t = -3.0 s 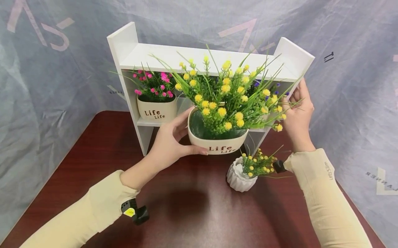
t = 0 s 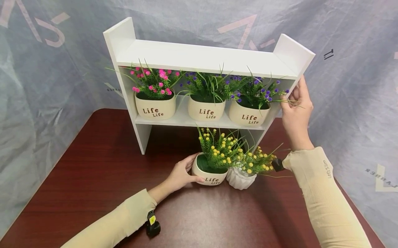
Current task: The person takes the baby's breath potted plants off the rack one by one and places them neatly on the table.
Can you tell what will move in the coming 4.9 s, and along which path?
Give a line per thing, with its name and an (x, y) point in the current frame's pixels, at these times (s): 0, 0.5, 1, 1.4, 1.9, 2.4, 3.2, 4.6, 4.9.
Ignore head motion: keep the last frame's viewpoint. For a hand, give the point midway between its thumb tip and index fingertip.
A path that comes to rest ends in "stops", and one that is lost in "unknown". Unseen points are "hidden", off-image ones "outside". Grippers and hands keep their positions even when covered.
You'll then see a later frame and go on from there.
yellow flowers in cream Life pot: (213, 161) (212, 163) (204, 168) stops
left hand: (203, 166) (204, 169) (190, 159) (173, 133) (117, 91) (123, 79) stops
right hand: (292, 81) (292, 82) (293, 83) (292, 83) (292, 84) (292, 83) (292, 84) (255, 71) (200, 97)

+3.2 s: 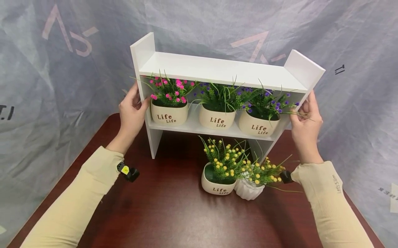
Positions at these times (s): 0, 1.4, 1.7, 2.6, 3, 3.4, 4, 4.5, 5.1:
right hand: (302, 96) (266, 83) (213, 105) (188, 112) (186, 110) (183, 110) (182, 106) stops

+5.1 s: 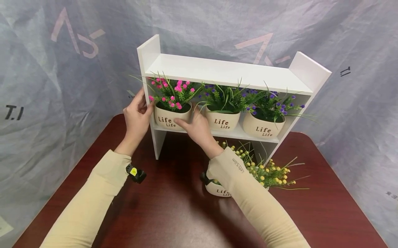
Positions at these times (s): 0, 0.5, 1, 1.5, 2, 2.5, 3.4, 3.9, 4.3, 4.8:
pink flowers in cream Life pot: (173, 106) (173, 107) (172, 110) (173, 115) (174, 125) (173, 141) (177, 156) (176, 159) (177, 161) (180, 164)
right hand: (184, 109) (183, 112) (182, 115) (182, 121) (184, 131) (184, 148) (186, 161) (185, 164) (186, 166) (190, 170)

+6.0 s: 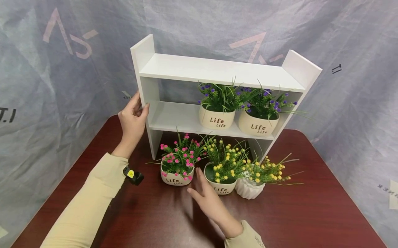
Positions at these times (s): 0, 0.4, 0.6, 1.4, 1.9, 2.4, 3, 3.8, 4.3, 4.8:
left hand: (145, 95) (145, 95) (145, 95) (146, 95) (142, 95) (177, 105) (198, 103) (204, 105) (206, 106) (207, 109)
right hand: (193, 178) (194, 183) (208, 173) (320, 110) (305, 101) (299, 90) stops

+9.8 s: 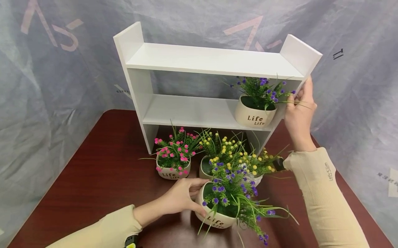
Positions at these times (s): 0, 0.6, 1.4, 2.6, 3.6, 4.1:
purple flowers in cream Life pot: (225, 198) (246, 197) (252, 203) stops
left hand: (210, 197) (229, 195) (237, 203) (234, 182) (238, 122) (237, 108)

